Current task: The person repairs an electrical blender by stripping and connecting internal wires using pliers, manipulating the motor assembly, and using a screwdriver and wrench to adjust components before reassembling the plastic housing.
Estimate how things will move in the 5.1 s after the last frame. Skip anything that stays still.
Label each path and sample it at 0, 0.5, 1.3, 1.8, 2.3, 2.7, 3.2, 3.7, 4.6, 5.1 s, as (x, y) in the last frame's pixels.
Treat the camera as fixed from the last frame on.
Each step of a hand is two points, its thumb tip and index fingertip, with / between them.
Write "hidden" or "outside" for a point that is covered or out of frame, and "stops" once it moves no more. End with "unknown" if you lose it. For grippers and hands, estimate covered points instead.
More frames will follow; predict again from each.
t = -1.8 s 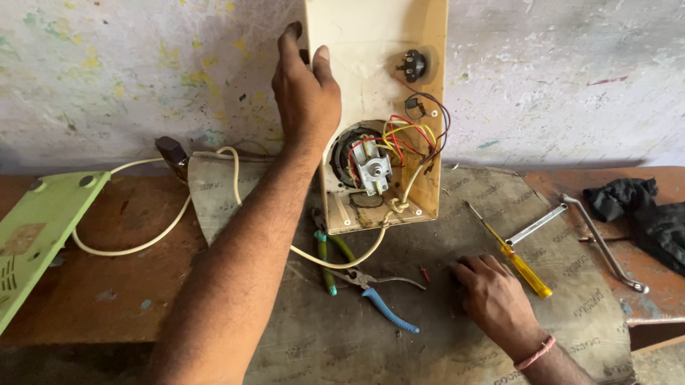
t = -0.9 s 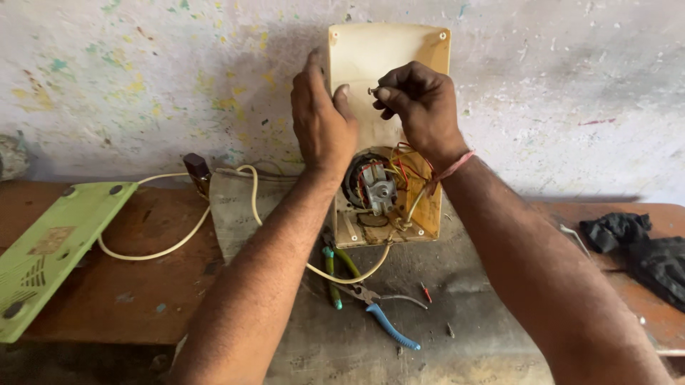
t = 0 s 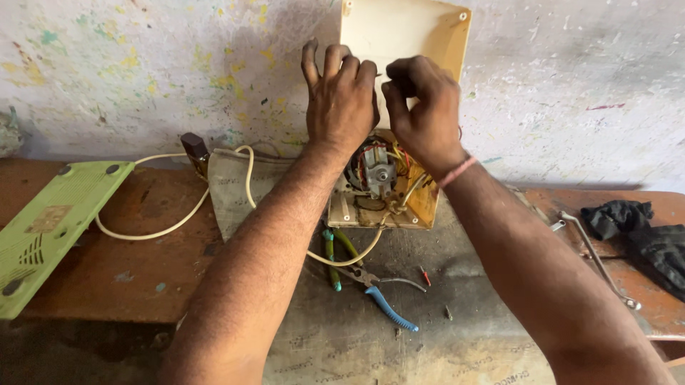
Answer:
blue-handled long-nose pliers: (371, 283) (371, 280) (415, 275) (436, 99) (432, 83) (430, 79) (432, 73) (432, 65) stops
left hand: (364, 82)/(366, 77) (363, 72)/(365, 54) (382, 82)/(370, 74) (371, 77)/(376, 60) (377, 78)/(374, 67) (376, 83)/(373, 75) (377, 79)/(374, 70) (373, 78)/(374, 69) (374, 81)/(383, 57) (374, 80)/(384, 59)
right hand: (389, 82)/(392, 75) (381, 327)/(389, 291) (438, 304)/(431, 293) (468, 121)/(466, 117) (463, 96)/(456, 70) (471, 88)/(463, 61) (471, 80)/(462, 51) (471, 70)/(458, 49) (475, 72)/(468, 42) (470, 74)/(459, 49)

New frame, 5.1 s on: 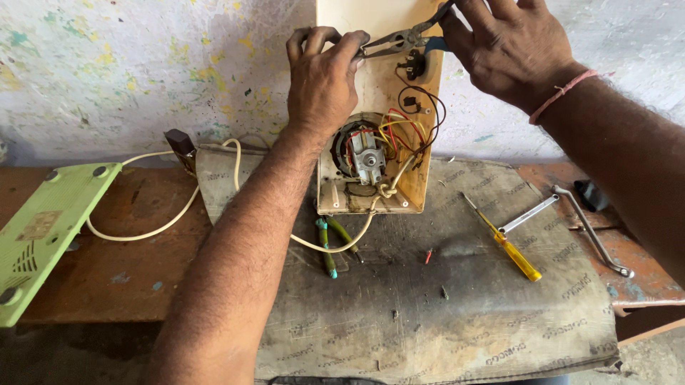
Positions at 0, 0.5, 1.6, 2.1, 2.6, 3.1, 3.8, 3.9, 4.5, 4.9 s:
blue-handled long-nose pliers: (413, 40) (413, 38) (416, 41) (418, 40) (448, 156) hidden hidden hidden hidden hidden
left hand: (354, 60)/(363, 37) (356, 59)/(363, 37) (356, 54)/(364, 36) (357, 56)/(367, 28) (333, 57)/(356, 11) (323, 56)/(316, 1) (319, 56)/(314, 8) (320, 58)/(316, 8) (321, 56)/(315, 9) (323, 56)/(320, 13)
right hand: (454, 45)/(440, 19) (447, 42)/(438, 13) (448, 66)/(437, 12) (452, 54)/(454, 17) (468, 185)/(454, 156) (384, 215)/(371, 178) (361, 200)/(362, 180) (359, 199)/(361, 182) (357, 191)/(356, 173) (359, 192)/(348, 171)

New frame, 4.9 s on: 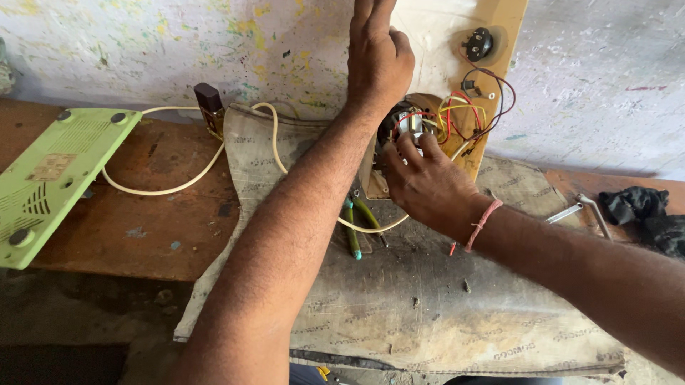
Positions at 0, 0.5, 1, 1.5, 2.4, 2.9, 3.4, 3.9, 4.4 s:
cream blender housing with motor: (435, 87) (434, 89) (434, 90) (434, 93) (439, 100) (437, 99) (441, 94) (443, 87) (449, 86)
blue-handled long-nose pliers: hidden hidden hidden (423, 163) (437, 269) stops
yellow screwdriver: (588, 260) (588, 260) (588, 260) (588, 260) (588, 260) (605, 242) (452, 207) (398, 192) (408, 177)
left hand: (389, 32)/outside (390, 32)/outside (392, 31)/outside (393, 35)/outside (396, 35)/(399, 10) (391, 31)/(393, 14) (395, 30)/outside (392, 35)/outside (391, 38)/outside
right hand: (405, 183)/(395, 160) (404, 188)/(407, 170) (408, 181)/(416, 159) (458, 200)/(437, 160) (555, 268)/(565, 257) (594, 292)/(612, 285) (432, 249)/(447, 240) (393, 239)/(390, 210) (395, 232)/(395, 208)

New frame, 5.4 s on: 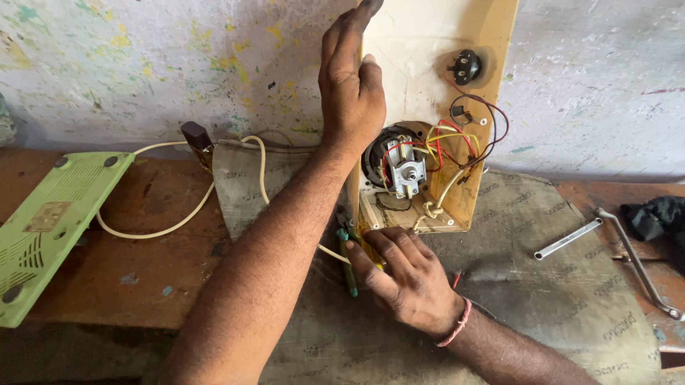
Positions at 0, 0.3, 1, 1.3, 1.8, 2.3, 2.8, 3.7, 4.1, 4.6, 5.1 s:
yellow screwdriver: (368, 246) (366, 243) hidden hidden hidden hidden hidden hidden hidden (363, 227) hidden
left hand: (361, 67)/(373, 5) (361, 67)/(371, 8) (361, 63)/(368, 0) (361, 61)/(370, 6) (361, 59)/outside (357, 61)/outside (356, 56)/outside (352, 75)/(344, 12) (350, 70)/outside (353, 69)/outside (365, 70)/outside
right hand: (369, 279)/(352, 244) (372, 279)/(356, 243) (374, 254)/(363, 220) (366, 262)/(352, 226) (367, 258)/(346, 221) (373, 257)/(347, 215) (353, 245)/(352, 223) (360, 265)/(348, 236) (363, 258)/(354, 233) (362, 245)/(374, 238) (563, 253)/(570, 243)

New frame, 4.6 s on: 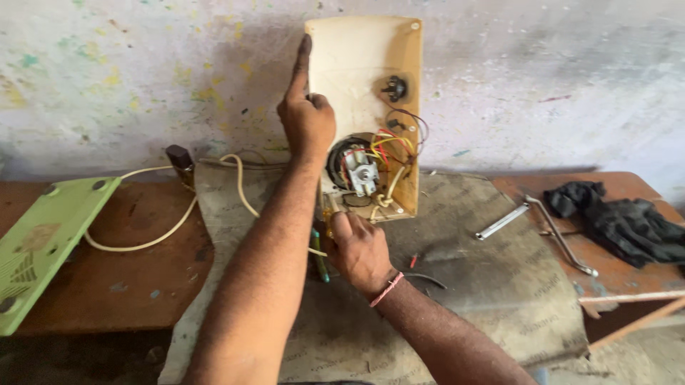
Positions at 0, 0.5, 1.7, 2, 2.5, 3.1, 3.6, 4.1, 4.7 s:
cream blender housing with motor: (364, 120) (366, 124) (326, 134) (308, 158) (319, 203) (323, 204) (323, 201) (321, 201) (338, 196)
yellow screwdriver: (329, 222) hidden (477, 213) (480, 171) (469, 152) (466, 166) (464, 161) (463, 161) (484, 191)
left hand: (309, 98)/(302, 35) (318, 99)/(306, 43) (315, 194)/(319, 174) (313, 222)/(319, 209) (368, 272)/(368, 282) (325, 144)/(338, 130) (325, 143)/(333, 130) (339, 137)/(348, 127) (330, 211)/(334, 168)
right hand: (329, 235)/(338, 227) (471, 218)/(476, 211) (414, 189)/(418, 185) (411, 174)/(412, 164) (404, 179)/(397, 160) (404, 183)/(395, 162) (403, 184)/(396, 161) (403, 182)/(394, 159) (450, 234)/(433, 215)

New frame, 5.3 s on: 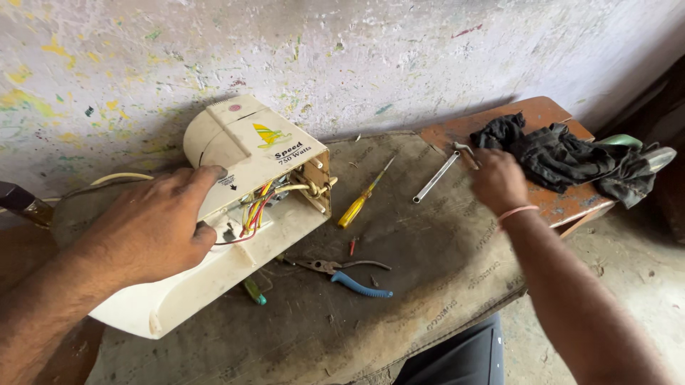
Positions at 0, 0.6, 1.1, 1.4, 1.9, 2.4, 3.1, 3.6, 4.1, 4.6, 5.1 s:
cream blender housing with motor: (230, 205) (226, 207) (204, 213) stops
blue-handled long-nose pliers: (336, 271) (336, 271) (336, 271) (336, 271) (336, 271) (333, 271) (322, 274) (295, 267) stops
offset ring wrench: (471, 156) (468, 165) (407, 166) (348, 204) (389, 181) (393, 210) stops
small metal nut: hidden hidden hidden hidden (316, 261) (273, 288) (241, 285) (238, 284) (241, 282) (244, 280) (248, 280)
left hand: (212, 229)/(215, 167) (210, 226)/(215, 169) (241, 270)/(259, 226) (360, 262)/(352, 227) (314, 272)/(317, 250) (274, 293)/(278, 279) (238, 289)/(247, 277) (233, 286)/(241, 285) (239, 283)/(245, 286) (242, 283)/(246, 285) (250, 281)/(247, 284)
right hand: (480, 178)/(483, 171) (480, 173)/(477, 166) (421, 175)/(417, 179) (373, 221)/(364, 215) (398, 196)/(397, 189) (349, 292)/(350, 257) (337, 293)/(334, 273) (320, 268)/(307, 252) (319, 268)/(302, 253) (318, 270)/(301, 251) (317, 274)/(300, 255)

